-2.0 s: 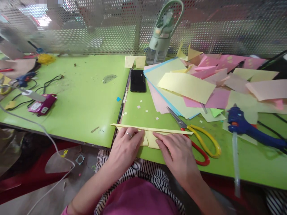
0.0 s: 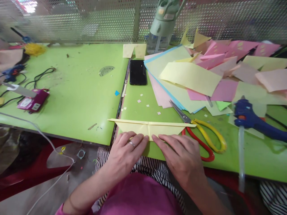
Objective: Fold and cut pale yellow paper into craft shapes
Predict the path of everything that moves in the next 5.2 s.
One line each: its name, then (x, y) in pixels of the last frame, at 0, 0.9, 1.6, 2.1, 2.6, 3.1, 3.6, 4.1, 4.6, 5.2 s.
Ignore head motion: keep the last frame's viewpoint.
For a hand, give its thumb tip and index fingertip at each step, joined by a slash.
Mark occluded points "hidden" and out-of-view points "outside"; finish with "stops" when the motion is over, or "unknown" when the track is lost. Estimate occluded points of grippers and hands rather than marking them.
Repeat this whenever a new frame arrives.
left hand: (143, 146)/(147, 136) (150, 155)/(149, 138) (151, 158)/(149, 138) (145, 158)/(149, 139) (145, 158)/(148, 140) (148, 159)/(150, 139) (151, 159)/(151, 139) (152, 159)/(153, 139) stops
right hand: (163, 144)/(152, 136) (153, 150)/(153, 138) (153, 150)/(153, 138) (152, 151)/(153, 138) (150, 155)/(151, 137) (150, 157)/(152, 138) (163, 150)/(165, 135) (164, 136)/(161, 131) (161, 139)/(155, 133) (154, 136)/(144, 129)

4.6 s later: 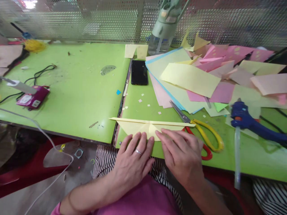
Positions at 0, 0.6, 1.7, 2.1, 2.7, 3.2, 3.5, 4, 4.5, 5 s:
left hand: (153, 157)/(153, 138) (154, 157)/(152, 139) (154, 158)/(151, 139) (149, 157)/(150, 140) (149, 155)/(151, 140) (154, 157)/(152, 140) (152, 157)/(152, 140) (148, 157)/(147, 141) (151, 154)/(149, 136) (153, 160)/(148, 137)
right hand: (161, 138)/(156, 132) (155, 135)/(145, 128) (157, 136)/(151, 125) (157, 136)/(153, 128) (157, 135)/(153, 128) (159, 138)/(153, 131) (157, 152)/(154, 139) (169, 150)/(168, 137) (155, 150)/(153, 139) (154, 147)/(151, 137)

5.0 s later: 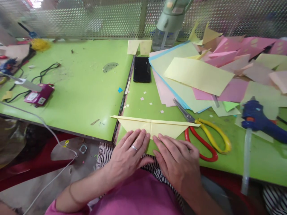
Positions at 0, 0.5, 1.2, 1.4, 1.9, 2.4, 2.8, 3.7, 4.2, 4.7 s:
left hand: (154, 159)/(149, 136) (155, 162)/(153, 137) (155, 166)/(153, 137) (157, 167)/(153, 137) (137, 158)/(131, 135) (125, 160)/(131, 157) (138, 161)/(144, 156) (140, 143)/(149, 136) (149, 152)/(149, 136) (150, 159)/(149, 138)
right hand: (155, 147)/(152, 136) (159, 148)/(154, 136) (155, 144)/(151, 132) (152, 142)/(148, 130) (152, 139)/(148, 128) (190, 153)/(186, 145) (174, 142)/(172, 136) (165, 137)/(163, 130) (159, 139)/(154, 134) (158, 139)/(153, 134)

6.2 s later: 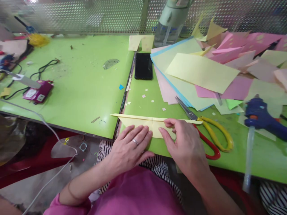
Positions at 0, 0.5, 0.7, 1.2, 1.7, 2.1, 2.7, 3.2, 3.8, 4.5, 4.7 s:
left hand: (153, 153)/(152, 133) (153, 152)/(152, 133) (154, 153)/(153, 133) (152, 152)/(152, 133) (152, 154)/(156, 136) (152, 155)/(156, 136) (155, 160)/(150, 139) (154, 164)/(157, 137) (155, 164)/(155, 136) (156, 163)/(155, 136) (157, 168)/(155, 135)
right hand: (161, 127)/(164, 123) (159, 125)/(162, 124) (158, 124)/(162, 122) (160, 124)/(160, 123) (162, 124)/(160, 123) (161, 125)/(160, 124) (160, 124)/(160, 123) (160, 123)/(160, 123) (162, 148)/(164, 134) (167, 159)/(172, 137) (168, 156)/(171, 137)

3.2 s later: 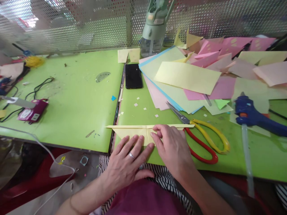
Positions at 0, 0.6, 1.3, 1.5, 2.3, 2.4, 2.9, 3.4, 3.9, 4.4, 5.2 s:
left hand: (153, 175)/(152, 145) (154, 175)/(150, 144) (154, 173)/(150, 144) (155, 180)/(150, 143) (144, 159)/(142, 143) (148, 162)/(144, 142) (150, 169)/(146, 144) (150, 172)/(145, 144) (158, 177)/(151, 148) (156, 176)/(150, 148) (136, 171)/(141, 165)
right hand: (153, 131)/(153, 130) (156, 157)/(156, 142) (164, 168)/(167, 144) (164, 164)/(166, 143) (151, 161)/(151, 143) (151, 159)/(151, 143) (149, 157)/(150, 142) (150, 158)/(150, 142) (150, 147)/(147, 137) (150, 145)/(148, 134) (190, 160)/(184, 151)

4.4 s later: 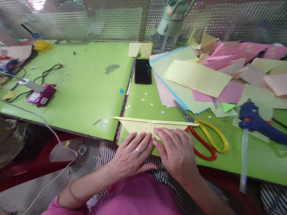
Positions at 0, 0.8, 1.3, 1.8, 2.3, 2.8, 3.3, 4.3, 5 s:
pale yellow folded paper boat shape: (152, 130) (153, 130) (153, 131) (150, 131) (151, 130) (158, 140) (192, 125) (188, 135) (180, 138)
left hand: (156, 168)/(154, 142) (139, 160)/(145, 155) (141, 141)/(149, 135) (138, 126)/(140, 119) (137, 125)/(138, 122) (137, 134)/(135, 134) (142, 126)/(140, 108) (169, 135)/(176, 129) (168, 129)/(168, 134)
right hand: (155, 138)/(154, 129) (192, 156)/(188, 147) (214, 163)/(211, 154) (207, 154)/(205, 144) (210, 139)/(210, 129) (184, 151)/(181, 146) (212, 134)/(208, 129) (216, 141)/(204, 147) (205, 146)/(191, 154)

